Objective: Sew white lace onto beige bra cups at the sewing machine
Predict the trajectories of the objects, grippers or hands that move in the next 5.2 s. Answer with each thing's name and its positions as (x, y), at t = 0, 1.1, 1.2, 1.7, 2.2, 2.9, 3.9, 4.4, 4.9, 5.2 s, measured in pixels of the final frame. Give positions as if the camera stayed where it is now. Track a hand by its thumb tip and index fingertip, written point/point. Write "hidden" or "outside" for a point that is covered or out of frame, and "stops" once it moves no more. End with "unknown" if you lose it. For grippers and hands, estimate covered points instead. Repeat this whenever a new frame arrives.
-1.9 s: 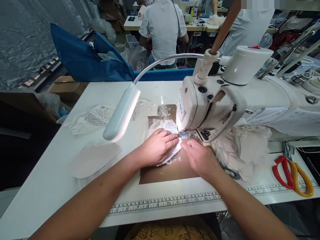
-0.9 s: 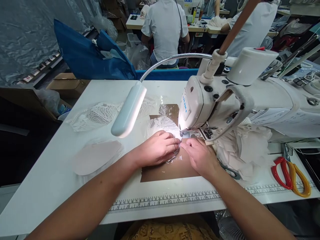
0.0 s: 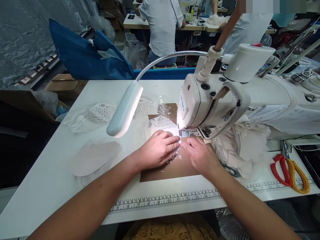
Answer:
beige bra cup with white lace: (164, 135) (165, 133) (165, 133) (164, 132) (164, 131) (164, 131) (160, 126) (147, 127) stops
white lace piece: (143, 108) (143, 108) (143, 108) (143, 108) (143, 108) (143, 108) (143, 108) (143, 108) (113, 101) (118, 99)
left hand: (177, 153)/(182, 145) (174, 149)/(179, 149) (174, 149)/(179, 150) (171, 149)/(179, 147) (172, 150)/(180, 149) (175, 156)/(180, 150) (170, 141)/(173, 133) (148, 123)/(147, 111) (124, 103)/(122, 98) (96, 141)/(90, 134)
right hand: (191, 148)/(181, 144) (193, 151)/(181, 149) (193, 152)/(181, 150) (192, 151)/(181, 150) (191, 151)/(179, 146) (192, 145)/(182, 136) (190, 147)/(180, 142) (190, 148)/(180, 143) stops

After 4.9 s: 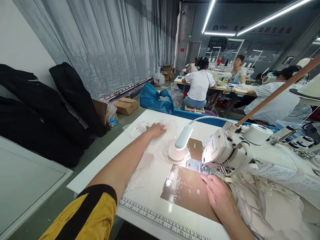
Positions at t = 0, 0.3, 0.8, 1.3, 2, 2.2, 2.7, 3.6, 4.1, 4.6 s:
beige bra cup with white lace: (142, 163) (139, 161) (185, 198) (188, 195) (190, 194) (189, 194) (186, 189) (184, 186) (184, 180) (184, 178)
left hand: (167, 129)/(165, 125) (146, 148)/(141, 142) (183, 186)/(192, 176) (201, 181)/(201, 179) (199, 178)/(200, 177) (199, 182)/(201, 177) (197, 181)/(202, 169) (198, 187)/(200, 180) (197, 178)/(202, 176) (196, 178)/(204, 178)
right hand: (211, 185)/(200, 177) (211, 185)/(201, 179) (211, 188)/(204, 187) (201, 197)/(200, 200) (204, 188)/(202, 185) (204, 188)/(201, 179) (204, 184)/(203, 175) (212, 185)/(202, 180) (211, 185)/(201, 178) (210, 184)/(202, 177)

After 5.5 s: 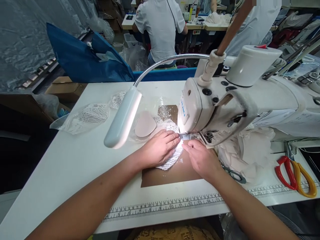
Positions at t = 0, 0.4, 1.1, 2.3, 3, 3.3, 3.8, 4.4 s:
beige bra cup with white lace: (166, 146) (163, 141) (164, 138) (164, 140) stops
left hand: (177, 150)/(182, 141) (174, 150)/(178, 136) (167, 145)/(161, 152) (166, 162)/(166, 153) (161, 150)/(163, 152) (159, 150)/(158, 157) (168, 156)/(172, 153) (176, 158)/(182, 147)
right hand: (192, 151)/(181, 145) (191, 149)/(180, 141) (191, 154)/(177, 150) (191, 155)/(179, 154) (190, 154)/(179, 155) (190, 155)/(179, 154) (190, 154)/(179, 150) (192, 156)/(182, 152)

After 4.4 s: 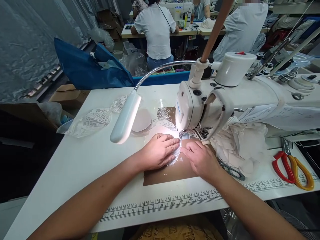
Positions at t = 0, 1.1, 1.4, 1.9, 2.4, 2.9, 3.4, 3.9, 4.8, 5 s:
beige bra cup with white lace: (164, 141) (165, 138) (164, 137) (164, 137) (164, 137) (163, 139) (162, 134) (161, 132) (164, 150) (164, 149)
left hand: (176, 156)/(182, 146) (173, 157)/(180, 151) (174, 156)/(180, 152) (175, 157)/(179, 154) (176, 158)/(181, 153) (177, 151)/(182, 143) (173, 145)/(180, 141) (174, 143)/(179, 135) (178, 160)/(181, 148) (178, 159)/(181, 146)
right hand: (192, 154)/(181, 151) (193, 155)/(181, 154) (192, 156)/(181, 156) (190, 159)/(180, 159) (189, 157)/(182, 157) (190, 156)/(183, 157) (191, 148)/(181, 140) (192, 149)/(181, 142) (191, 161)/(188, 162) (190, 161)/(187, 162)

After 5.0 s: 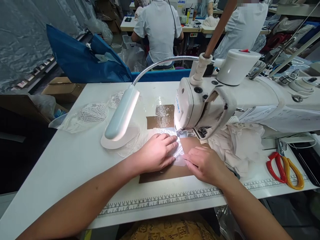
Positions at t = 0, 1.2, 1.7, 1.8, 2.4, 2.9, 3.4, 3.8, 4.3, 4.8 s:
beige bra cup with white lace: (161, 147) (154, 135) (150, 131) (148, 131) (158, 169) (160, 178) (160, 176) (160, 177) (167, 155) (169, 158)
small dark scissors: (235, 174) (235, 174) (226, 170) (224, 168) (215, 164) (190, 154) (180, 153) (181, 153) (197, 150) (185, 153)
left hand: (175, 157)/(178, 144) (166, 138)/(173, 133) (169, 138)/(170, 127) (164, 134)/(167, 129) (158, 163)/(159, 138) (163, 162)/(162, 159) (164, 159)/(166, 150) (168, 155)/(169, 156) (167, 143)/(169, 138) (173, 156)/(177, 149)
right hand: (187, 159)/(184, 160) (182, 147)/(177, 141) (198, 154)/(192, 150) (212, 163)/(206, 158) (218, 168)/(212, 161) (187, 156)/(178, 148) (172, 157)/(175, 159) (175, 157)/(174, 159) (189, 151)/(195, 157) (190, 154)/(179, 145)

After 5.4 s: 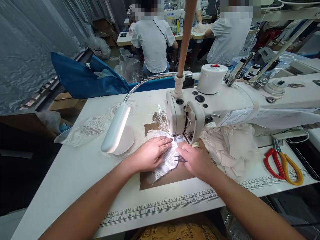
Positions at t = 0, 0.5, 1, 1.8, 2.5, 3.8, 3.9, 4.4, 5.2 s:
beige bra cup with white lace: (161, 154) (160, 149) (159, 146) (157, 144) (154, 163) (154, 166) (154, 164) (154, 164) (158, 162)
small dark scissors: (182, 159) (180, 158) (180, 163) (182, 155) (187, 166) (184, 174) (185, 173) (183, 168) (172, 178)
left hand: (163, 154)/(173, 146) (161, 152)/(172, 142) (165, 156)/(176, 149) (166, 150)/(170, 138) (173, 194)/(176, 179) (173, 188)/(170, 183) (172, 181)/(168, 186) (176, 184)/(167, 178) (168, 167)/(167, 176)
right hand: (188, 158)/(179, 153) (186, 156)/(177, 151) (187, 162)/(177, 157) (186, 156)/(175, 149) (188, 165)/(174, 164) (180, 175)/(176, 170) (182, 173)/(174, 169) (174, 169)/(176, 173) (178, 161)/(179, 167)

